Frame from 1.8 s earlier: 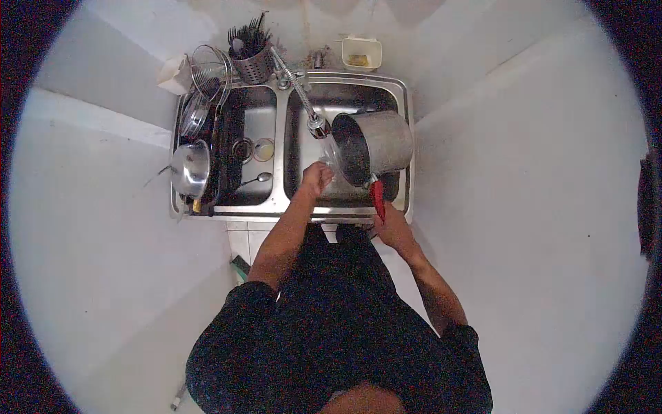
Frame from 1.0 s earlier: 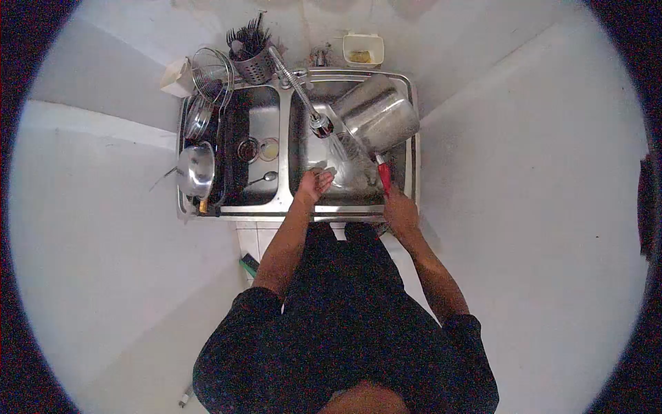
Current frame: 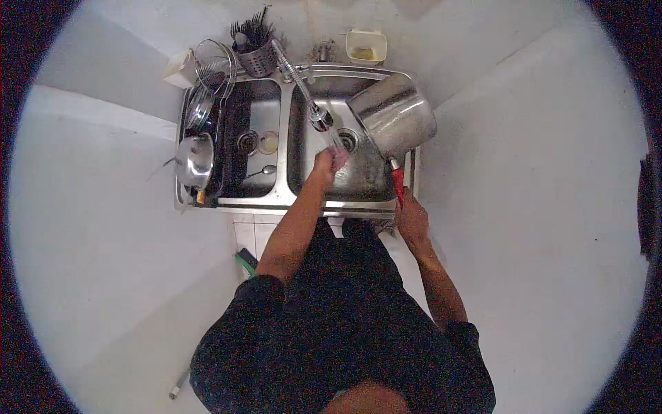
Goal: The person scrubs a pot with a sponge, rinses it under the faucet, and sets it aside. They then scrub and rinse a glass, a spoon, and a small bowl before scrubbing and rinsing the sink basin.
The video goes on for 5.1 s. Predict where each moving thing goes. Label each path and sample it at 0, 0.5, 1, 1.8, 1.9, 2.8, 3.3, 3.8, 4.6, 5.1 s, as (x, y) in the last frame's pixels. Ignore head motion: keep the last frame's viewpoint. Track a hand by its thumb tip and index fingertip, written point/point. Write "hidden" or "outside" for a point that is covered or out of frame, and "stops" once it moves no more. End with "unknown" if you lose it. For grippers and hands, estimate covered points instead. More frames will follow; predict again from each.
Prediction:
steel pot with red handle: (392, 117) (372, 136) (336, 147) (333, 151) (333, 152) (352, 156) (378, 137) (352, 135) (344, 111) (343, 107)
left hand: (331, 145)/(341, 148) (317, 126)/(322, 129) (294, 149)/(302, 148) (293, 156)/(298, 156) (296, 159)/(300, 158) (310, 153)/(319, 149) (320, 153)/(327, 156) (314, 142)/(323, 146) (338, 155)/(341, 156) (334, 155)/(336, 157)
right hand: (399, 201)/(405, 190) (393, 218)/(398, 206) (375, 213)/(381, 201) (379, 213)/(381, 201) (379, 215)/(381, 203) (382, 214)/(385, 216) (386, 203)/(392, 202) (361, 199)/(367, 203) (336, 169)/(337, 168) (322, 143)/(319, 139)

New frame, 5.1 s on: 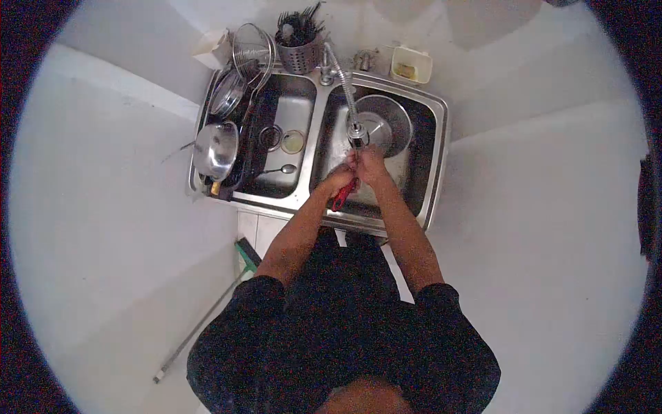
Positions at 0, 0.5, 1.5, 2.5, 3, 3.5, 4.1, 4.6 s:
steel pot with red handle: (380, 125) (375, 125) (362, 116) (385, 139) (399, 144) (411, 141) (421, 138) (415, 139)
clear drinking glass: (293, 141) (292, 140) (291, 139) (289, 158) (285, 158) stops
left hand: (361, 171)/(362, 172) (358, 174)/(359, 175) (297, 149)/(282, 126) (298, 169)/(281, 152) (296, 168)/(278, 154) stops
right hand: (351, 155)/(347, 150) (329, 130)/(331, 134) (383, 79)/(379, 78) (377, 202)/(388, 203) (410, 218)/(415, 212) (424, 209)/(429, 205) (414, 204)/(424, 205) (395, 200)/(402, 206)

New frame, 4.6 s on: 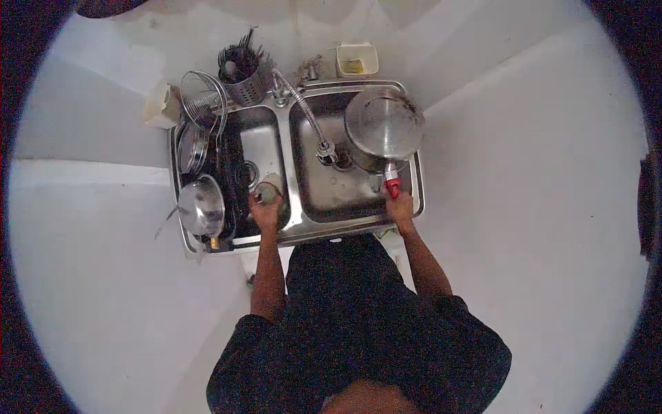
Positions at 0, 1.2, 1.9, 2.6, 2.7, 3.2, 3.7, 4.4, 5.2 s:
steel pot with red handle: (384, 128) (417, 73) (417, 75) (417, 77) (414, 81) stops
clear drinking glass: (266, 193) (269, 195) (266, 194) (268, 193) (267, 193) (323, 180) (333, 171) (337, 181) (338, 186)
left hand: (279, 197)/(257, 191) (273, 198)/(263, 190) (280, 200)/(258, 193) (284, 197)/(257, 188) (283, 195)/(257, 187) (337, 189)/(312, 171) (345, 183)/(325, 162) (349, 193)/(333, 172) (348, 197)/(332, 180)
right hand: (385, 192)/(394, 195) (395, 122)/(404, 131) (397, 129)/(405, 133) (403, 135)/(410, 140) (411, 134)/(419, 136) (349, 96)/(349, 86) (312, 97)/(310, 93) (361, 187)/(363, 184) (351, 195)/(352, 192)

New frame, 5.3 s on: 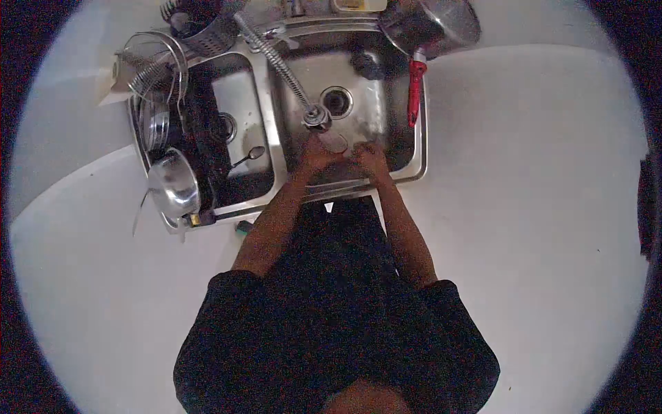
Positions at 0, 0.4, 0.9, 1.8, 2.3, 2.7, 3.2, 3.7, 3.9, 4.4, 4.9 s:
clear drinking glass: (330, 142) (332, 147) (334, 155) (339, 147) (318, 138) (330, 142) (331, 140) (329, 149) (322, 130) (310, 150) (304, 142)
left hand: (346, 156)/(327, 128) (343, 154)/(332, 131) (329, 148)/(336, 141) (325, 130)/(334, 129) (306, 127)/(319, 124) (319, 131)/(334, 128) (319, 130)/(335, 129) (329, 138)/(329, 135) (331, 140)/(318, 125) (304, 143)/(304, 129) (317, 144)/(304, 128)
right hand: (355, 148)/(353, 148) (342, 148)/(341, 152) (347, 146)/(341, 156) (361, 147)/(362, 145) (368, 146)/(369, 144) (369, 146)/(370, 145) (364, 143)/(360, 142) (340, 146)/(337, 144) (356, 128)/(358, 124) (296, 43)/(288, 44) (314, 17)/(306, 14)

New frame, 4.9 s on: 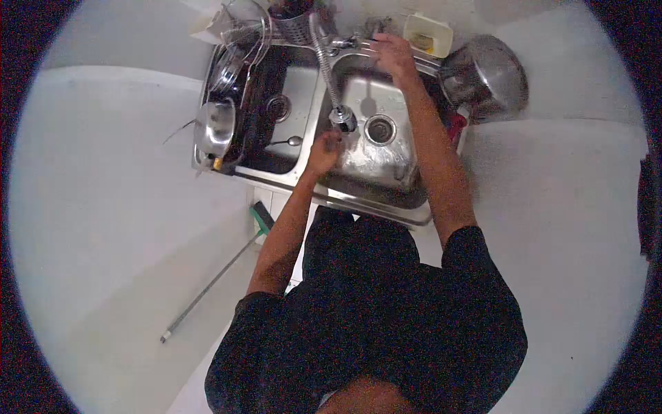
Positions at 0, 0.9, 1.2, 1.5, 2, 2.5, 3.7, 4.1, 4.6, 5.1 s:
clear drinking glass: (333, 143) (347, 152) (347, 153) (350, 154) (359, 155) (369, 147) (378, 138) (381, 140) (384, 145) (395, 137)
yellow-green sponge: (422, 42) (422, 45) (422, 46) (422, 47) (359, 157) (367, 151) (383, 138) (378, 142) (384, 147) hidden
left hand: (343, 149)/(340, 133) (357, 161)/(347, 143) (354, 158)/(348, 148) (339, 142)/(353, 143) (355, 138)/(369, 141) (364, 128)/(376, 132) (373, 119)/(389, 124) (372, 123)/(389, 126) (372, 124)/(385, 123) (389, 138)/(396, 135)
right hand: (379, 41)/(375, 37) (415, 42)/(421, 39) (412, 32)/(420, 28) (421, 51)/(431, 56) (357, 158)/(356, 148) (367, 152)/(365, 143) (377, 143)/(379, 135) (376, 146)/(374, 138) (396, 144)/(394, 134) (404, 143)/(406, 131)

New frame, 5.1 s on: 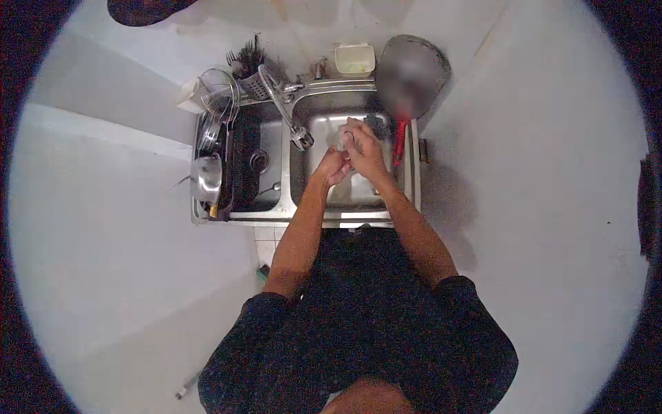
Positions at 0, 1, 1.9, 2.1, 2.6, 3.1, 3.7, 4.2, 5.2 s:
clear drinking glass: (346, 141) (356, 135) (345, 145) (347, 153) (345, 144) (350, 142) (353, 140) (348, 147) (351, 156)
left hand: (346, 148)/(352, 145) (344, 123)/(357, 121) (333, 126)/(348, 127) (339, 132)/(351, 136) (331, 129)/(346, 127) (335, 128)/(351, 128) (351, 131)/(353, 128) (343, 127)/(355, 130) (342, 143)/(355, 143)
right hand: (349, 136)/(347, 127) (364, 139)/(364, 118) (342, 128)/(344, 130) (347, 117)/(351, 129) (349, 129)/(349, 123) (362, 128)/(358, 125) (365, 125)/(356, 133) (340, 155)/(343, 140) (349, 163)/(345, 158)

